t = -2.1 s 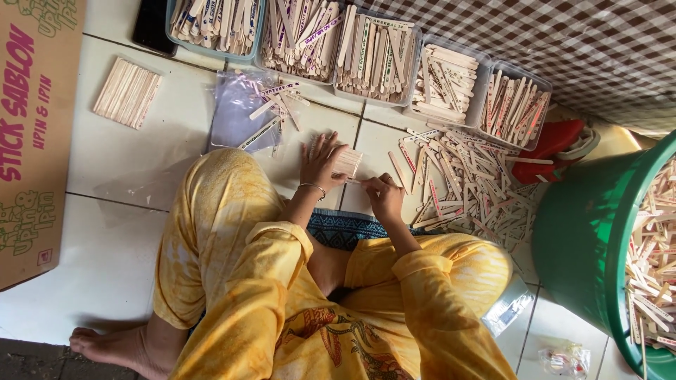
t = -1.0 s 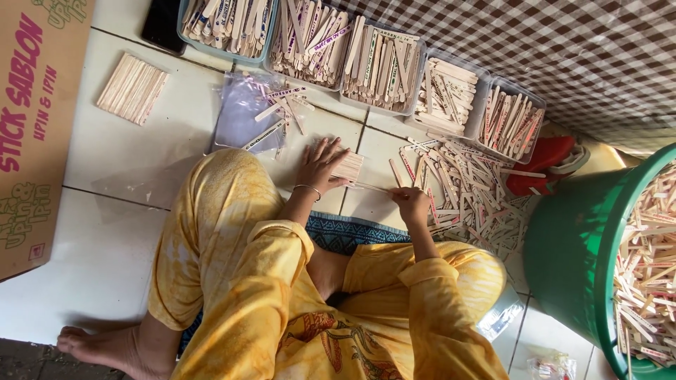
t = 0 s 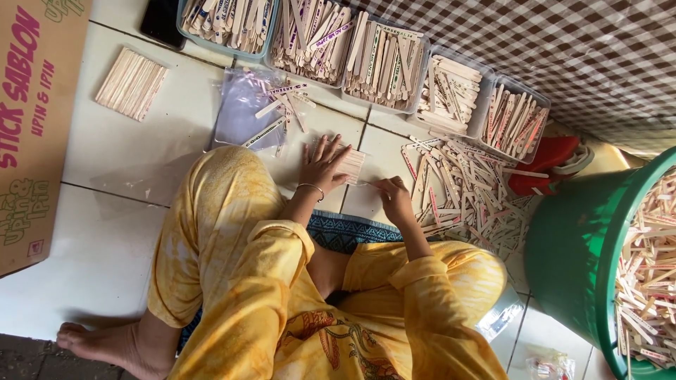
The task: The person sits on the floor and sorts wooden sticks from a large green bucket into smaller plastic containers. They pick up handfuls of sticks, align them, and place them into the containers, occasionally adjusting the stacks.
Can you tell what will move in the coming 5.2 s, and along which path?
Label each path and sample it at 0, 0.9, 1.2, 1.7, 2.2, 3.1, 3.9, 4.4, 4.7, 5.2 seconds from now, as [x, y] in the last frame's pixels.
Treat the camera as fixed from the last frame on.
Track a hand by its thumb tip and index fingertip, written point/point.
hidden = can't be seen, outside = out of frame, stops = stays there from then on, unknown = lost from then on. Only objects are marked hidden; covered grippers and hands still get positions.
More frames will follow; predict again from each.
clear packet of wooden sticks: [348, 165] [347, 166] [347, 166] [349, 167] [351, 165] [353, 154] [382, 197] [376, 204] [375, 207] [381, 198]
left hand: [347, 178]/[351, 146] [346, 182]/[352, 146] [345, 183]/[352, 147] [345, 182]/[352, 148] [348, 181]/[353, 147] [355, 173]/[361, 142] [375, 193]/[376, 185] [374, 205]/[377, 200] [373, 209]/[376, 205] [374, 189]/[375, 190]
right hand: [381, 192]/[373, 183] [363, 182]/[365, 185] [361, 183]/[366, 187] [370, 192]/[370, 188] [396, 194]/[399, 192] [371, 182]/[377, 167] [388, 190]/[390, 179] [376, 206]/[377, 200] [375, 205]/[377, 204] [395, 199]/[393, 197]

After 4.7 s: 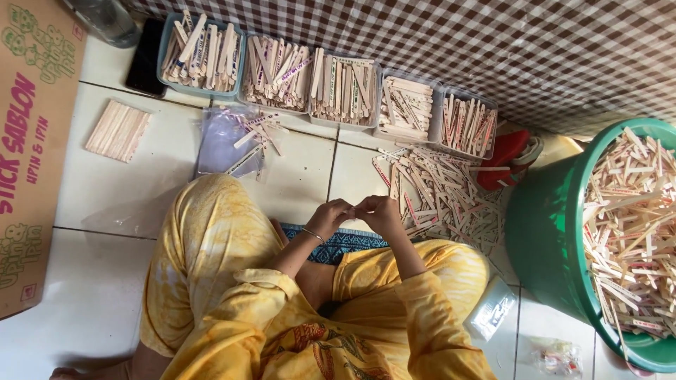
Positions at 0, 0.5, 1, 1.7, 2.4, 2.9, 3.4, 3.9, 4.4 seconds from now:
clear packet of wooden sticks: [354, 212] [357, 201] [346, 195] [348, 182] [350, 189] [355, 172] [361, 166] [362, 171] [368, 168]
left hand: [353, 214]/[355, 211] [349, 194]/[351, 195] [342, 186]/[333, 169] [333, 181]/[337, 180] [338, 186]/[342, 183] [343, 169]/[351, 162] [349, 163]/[348, 159] [350, 170]/[351, 155] [362, 165]/[362, 162]
right hand: [353, 209]/[355, 208] [369, 201]/[368, 199] [358, 196]/[367, 186] [361, 186]/[367, 183] [361, 192]/[362, 187] [367, 175]/[367, 169] [376, 169]/[382, 167] [376, 173]/[381, 163] [383, 168]/[379, 172]

